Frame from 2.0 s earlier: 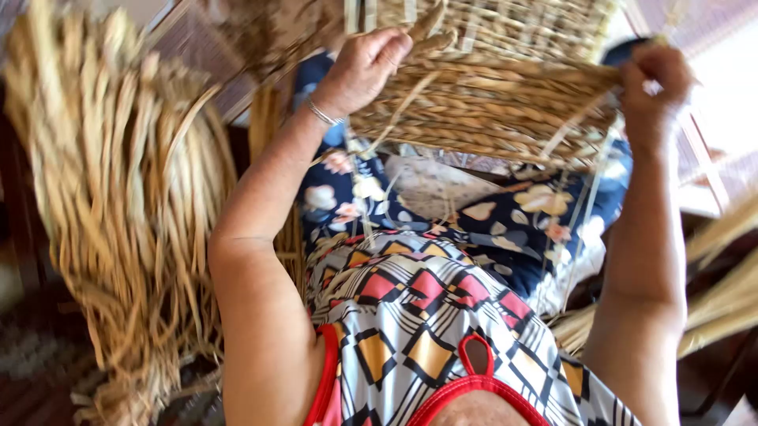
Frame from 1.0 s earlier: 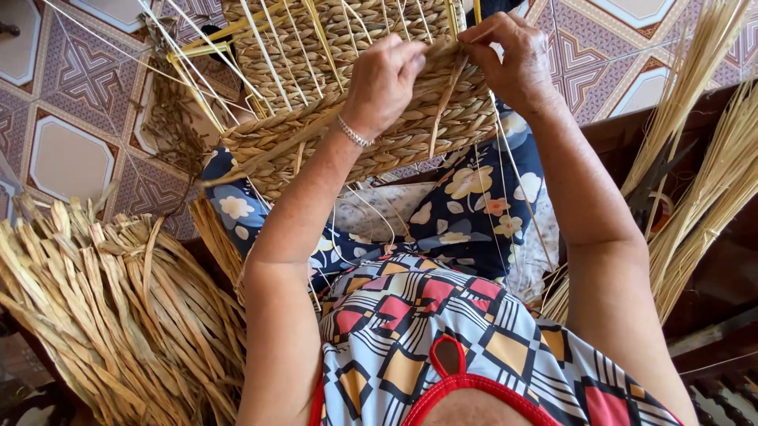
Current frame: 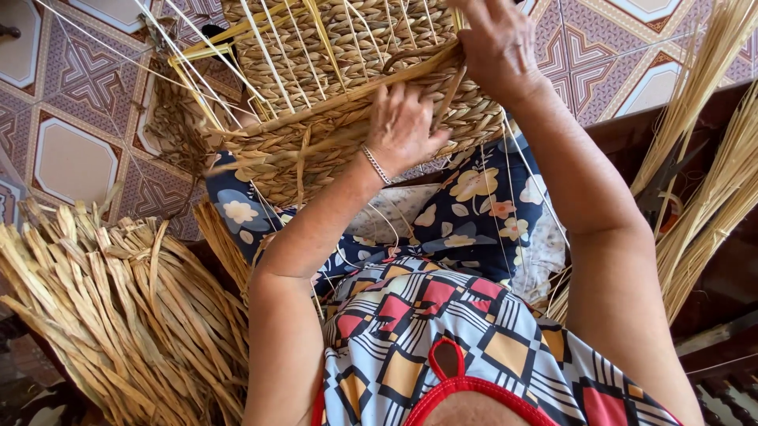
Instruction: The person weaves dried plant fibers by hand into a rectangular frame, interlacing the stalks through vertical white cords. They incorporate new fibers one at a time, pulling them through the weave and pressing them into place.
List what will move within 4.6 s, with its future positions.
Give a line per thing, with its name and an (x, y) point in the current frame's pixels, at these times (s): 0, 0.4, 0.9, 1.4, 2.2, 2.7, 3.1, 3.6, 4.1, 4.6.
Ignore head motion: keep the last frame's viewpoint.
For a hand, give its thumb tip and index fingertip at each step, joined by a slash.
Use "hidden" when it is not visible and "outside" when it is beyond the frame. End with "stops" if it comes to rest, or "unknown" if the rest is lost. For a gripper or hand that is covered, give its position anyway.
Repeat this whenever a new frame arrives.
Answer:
dried plant fiber strand: (343, 97) (329, 115) (338, 119) (322, 121) (342, 109) (312, 79) (314, 87) (315, 96) (311, 110) (320, 129)
left hand: (444, 130)/(418, 117) (411, 44)/(405, 38) (436, 26)/(428, 30) (397, 71)/(384, 61) (416, 111)/(415, 113) (434, 42)/(426, 40) (442, 34)/(445, 34) (399, 89)/(396, 75) (387, 40)/(382, 27) (419, 17)/(418, 7)
right hand: (470, 27)/(456, 6) (449, 51)/(446, 41) (457, 38)/(456, 34) (445, 52)/(444, 47) (451, 34)/(454, 32) (452, 56)/(457, 55) (458, 31)/(459, 35) (423, 36)/(423, 36) (430, 50)/(429, 47) (439, 48)/(443, 50)

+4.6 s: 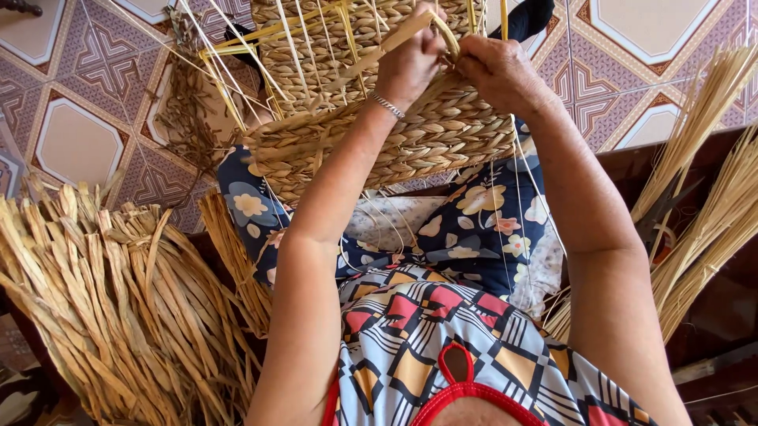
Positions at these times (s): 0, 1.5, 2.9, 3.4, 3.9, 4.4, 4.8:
left hand: (442, 29)/(442, 20) (399, 106)/(402, 98) (389, 79)/(390, 76) (400, 125)/(397, 121) (411, 95)/(406, 95) (390, 53)/(390, 59) (402, 107)/(403, 98)
right hand: (460, 59)/(463, 62) (436, 77)/(428, 62) (427, 64)/(432, 66) (410, 60)/(414, 57) (425, 69)/(426, 64) (421, 73)/(421, 66) (412, 68)/(419, 76)

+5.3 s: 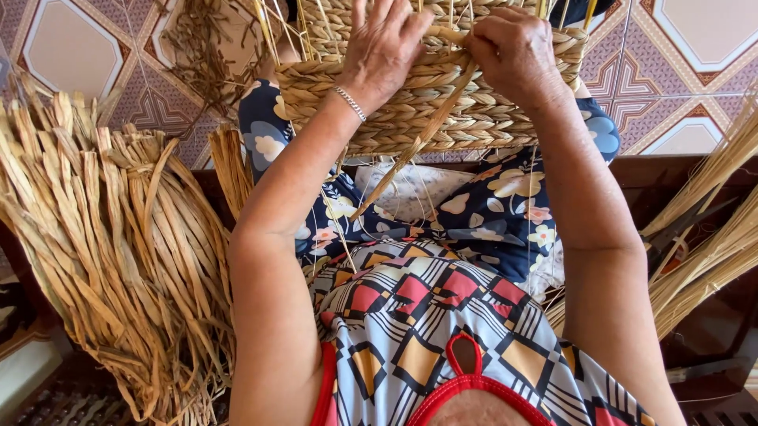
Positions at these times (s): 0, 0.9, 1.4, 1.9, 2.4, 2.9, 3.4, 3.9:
left hand: (409, 29)/(424, 14) (380, 109)/(358, 96) (377, 81)/(383, 71) (463, 41)/(453, 40) (473, 34)/(469, 39) (416, 102)/(414, 90) (447, 55)/(452, 43) (453, 20)/(449, 18)
right hand: (476, 33)/(478, 40) (486, 30)/(490, 30) (489, 34)/(496, 34) (483, 46)/(488, 42) (498, 48)/(499, 45) (471, 27)/(464, 33) (477, 36)/(478, 43) (475, 38)/(480, 32)

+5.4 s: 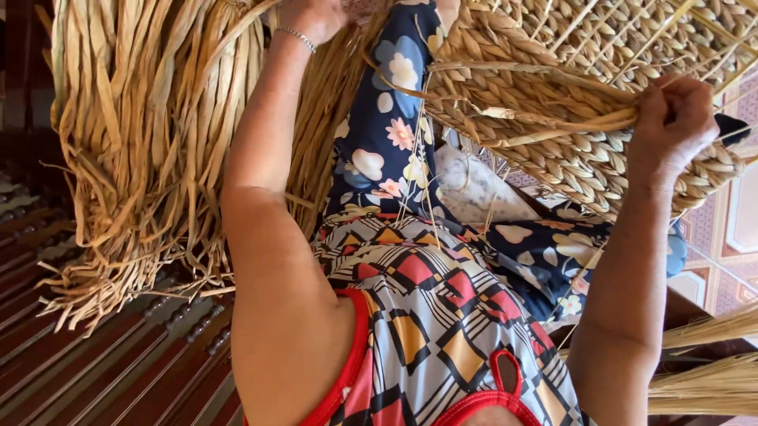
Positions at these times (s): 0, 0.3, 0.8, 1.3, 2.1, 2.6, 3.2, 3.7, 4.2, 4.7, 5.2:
woven rectangular basket: (580, 92) (588, 84) (505, 64) (426, 62) (426, 61) (432, 60) (436, 64) (432, 65) (432, 64) (436, 64) (439, 67)
dried plant fiber strand: (334, 77) (337, 57) (289, 64) (345, 72) (343, 70) (337, 80) (343, 115) (372, 119) (368, 121) (354, 123) (339, 123)
left hand: (341, 7)/(334, 6) (335, 21)/(340, 17) (387, 6)/outside (456, 48)/(446, 40) (389, 100)/(382, 93) (433, 29)/(435, 23) (437, 27)/(426, 9) (380, 61)/(381, 56) (350, 57)/(351, 62) (259, 47)/(260, 52) (389, 112)/(387, 95)
right hand: (656, 98)/(657, 92) (663, 99)/(664, 96) (563, 40)/(559, 42) (466, 62)/(480, 58) (451, 28)/(445, 34) (455, 27)/(462, 13) (446, 52)/(443, 50) (439, 42)/(440, 33) (426, 38)/(436, 19) (425, 31)/(439, 18) (428, 42)/(416, 36)

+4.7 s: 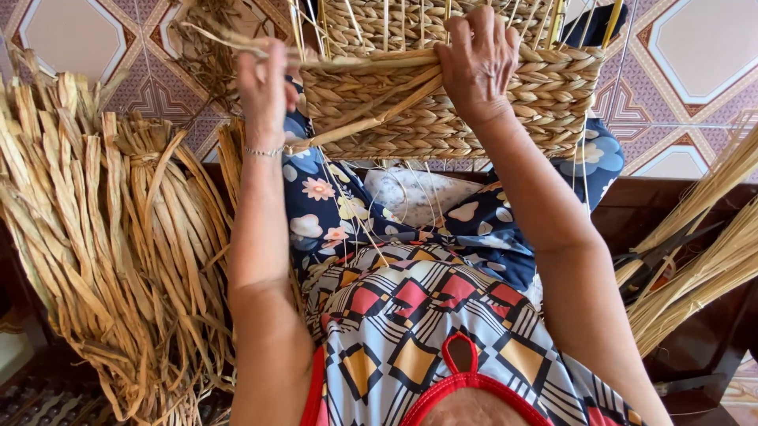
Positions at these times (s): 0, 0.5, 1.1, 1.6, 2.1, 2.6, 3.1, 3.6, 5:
woven rectangular basket: (450, 69) (453, 72) (453, 65) (457, 61) (455, 67) (458, 64) (454, 64) (458, 60) (468, 60)
dried plant fiber strand: (365, 124) (350, 124) outside (361, 9) (350, 66) (351, 62) (338, 71) (338, 72) (382, 91)
left hand: (274, 44)/(275, 49) (401, 115)/(399, 97) (407, 49)/(410, 42) (404, 57)/(417, 67) (383, 50)/(367, 54) (415, 113)/(383, 74) (390, 32)/(399, 9) (413, 13)/(409, 13) (376, 113)/(371, 86)
right hand: (440, 35)/(456, 22) (443, 46)/(431, 40) (447, 47)/(448, 42) (441, 43)/(439, 29) (430, 42)/(435, 52) (451, 29)/(442, 0) (428, 50)/(428, 49) (434, 49)/(439, 44) (424, 31)/(420, 32)

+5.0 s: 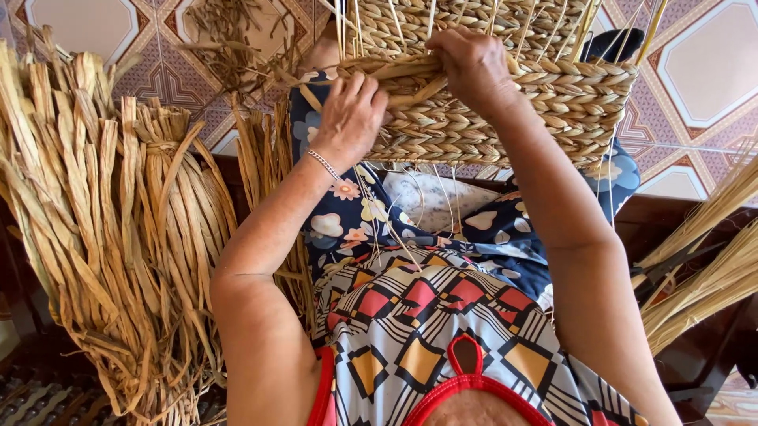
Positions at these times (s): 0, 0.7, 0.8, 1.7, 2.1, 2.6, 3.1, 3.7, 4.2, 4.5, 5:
dried plant fiber strand: (397, 97) (407, 9) (403, 12) (383, 68) (396, 73) hidden hidden hidden hidden hidden hidden
left hand: (389, 118)/(386, 91) (419, 64)/(422, 57) (416, 39)/(419, 41) (363, 58)/(362, 58) (366, 80)/(369, 71) (373, 73)/(370, 72) (392, 76)/(397, 57) (404, 105)/(415, 106) (381, 58)/(382, 60) (384, 83)/(386, 78) (390, 111)/(371, 84)
right hand: (442, 41)/(437, 41) (442, 58)/(444, 50) (442, 61)/(444, 57) (424, 55)/(426, 63) (427, 48)/(445, 11) (410, 82)/(402, 67) (426, 57)/(428, 58) (408, 64)/(408, 57) (411, 64)/(411, 64) (416, 48)/(421, 59) (410, 37)/(407, 39)

